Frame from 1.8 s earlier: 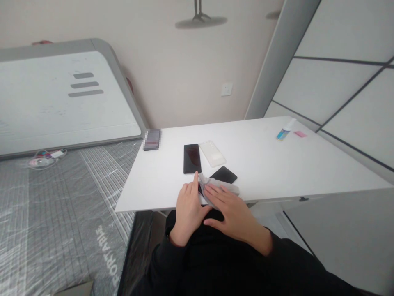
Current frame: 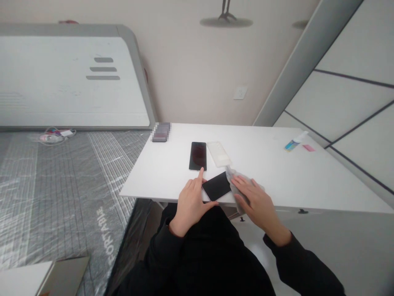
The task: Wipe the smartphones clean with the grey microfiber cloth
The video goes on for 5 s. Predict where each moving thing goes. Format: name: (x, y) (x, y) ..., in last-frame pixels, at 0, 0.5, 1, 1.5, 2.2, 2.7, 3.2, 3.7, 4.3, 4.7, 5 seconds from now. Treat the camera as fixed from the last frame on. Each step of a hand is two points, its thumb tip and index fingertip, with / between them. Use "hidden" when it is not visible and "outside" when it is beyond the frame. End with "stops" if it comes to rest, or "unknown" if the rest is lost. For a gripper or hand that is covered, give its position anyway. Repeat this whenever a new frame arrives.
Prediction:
grey microfiber cloth: (241, 184) (225, 188) (220, 188) (221, 183) (229, 183) (219, 189) (223, 184) (233, 179) (220, 189) (222, 189) (230, 192)
right hand: (232, 195)/(228, 180) (222, 207)/(215, 188) (211, 224)/(207, 190) (212, 193)/(202, 180) (226, 190)/(225, 170) (208, 218)/(207, 187) (215, 207)/(213, 181) (216, 199)/(217, 176) (207, 216)/(207, 185) (209, 212)/(209, 183) (227, 208)/(220, 188)

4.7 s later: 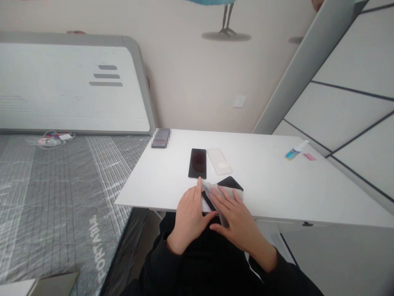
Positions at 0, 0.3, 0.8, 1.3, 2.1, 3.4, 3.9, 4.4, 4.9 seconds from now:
grey microfiber cloth: (222, 197) (231, 201) (221, 199) (219, 200) (223, 203) (232, 188) (219, 200) (222, 201) (227, 189)
right hand: (209, 222)/(209, 191) (227, 219)/(220, 197) (211, 226)/(208, 197) (204, 227)/(204, 196) (218, 228)/(212, 200) (218, 205)/(219, 183) (209, 223)/(207, 192) (222, 204)/(215, 186) (219, 206)/(215, 185)

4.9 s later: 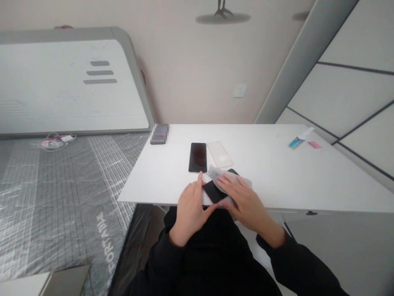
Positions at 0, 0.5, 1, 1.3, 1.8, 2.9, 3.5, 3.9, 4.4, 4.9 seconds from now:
grey microfiber cloth: (228, 183) (222, 190) (222, 194) (224, 186) (221, 192) (219, 194) (220, 191) (218, 194) (229, 183) (214, 193)
right hand: (221, 200)/(216, 179) (216, 208)/(212, 183) (211, 221)/(210, 185) (211, 211)/(211, 179) (213, 212)/(211, 183) (215, 215)/(211, 185) (211, 215)/(214, 181) (210, 219)/(211, 183) (213, 208)/(217, 178) (207, 216)/(207, 185)

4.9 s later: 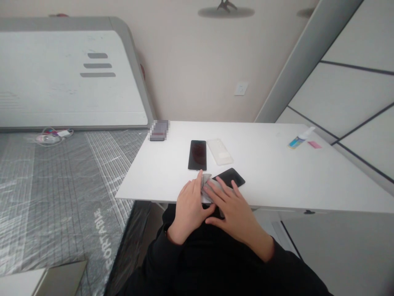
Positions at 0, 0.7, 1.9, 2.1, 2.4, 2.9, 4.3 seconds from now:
grey microfiber cloth: (213, 190) (221, 183) (226, 182) (215, 191) (222, 192) (228, 187) (214, 191)
right hand: (205, 213)/(207, 183) (212, 208)/(213, 181) (217, 204)/(219, 178) (214, 213)/(215, 182) (219, 212)/(220, 182) (216, 211)/(219, 181) (213, 210)/(214, 179)

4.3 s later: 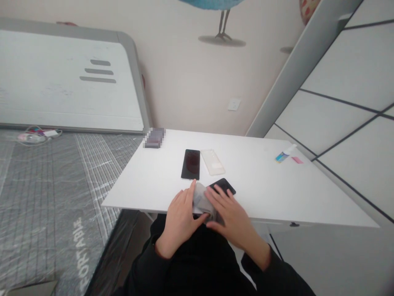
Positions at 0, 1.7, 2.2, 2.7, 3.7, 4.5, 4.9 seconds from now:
grey microfiber cloth: (206, 202) (220, 200) (218, 201) (219, 200) (206, 203) (223, 193) (223, 193)
right hand: (204, 221)/(207, 189) (210, 210)/(212, 183) (209, 210)/(212, 184) (209, 211)/(212, 185) (197, 227)/(200, 192) (204, 214)/(209, 186) (204, 215)/(210, 186)

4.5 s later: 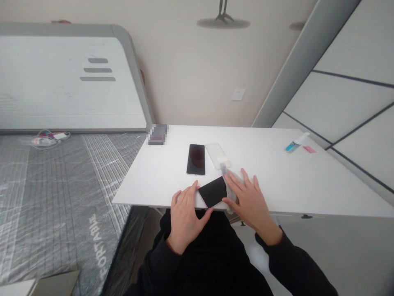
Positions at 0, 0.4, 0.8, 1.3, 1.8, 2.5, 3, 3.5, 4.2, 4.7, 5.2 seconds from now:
grey microfiber cloth: (230, 187) (230, 187) (215, 195) (221, 196) (214, 205) (214, 207) (235, 188) (218, 206) (219, 194) (231, 185) (229, 186)
right hand: (211, 208)/(215, 180) (212, 209)/(216, 180) (205, 222)/(208, 186) (213, 225)/(213, 189) (212, 226)/(209, 191) (213, 228)/(208, 191) (222, 216)/(221, 185) (216, 231)/(216, 191) (211, 215)/(214, 182) (224, 192)/(223, 175) (228, 193)/(230, 173)

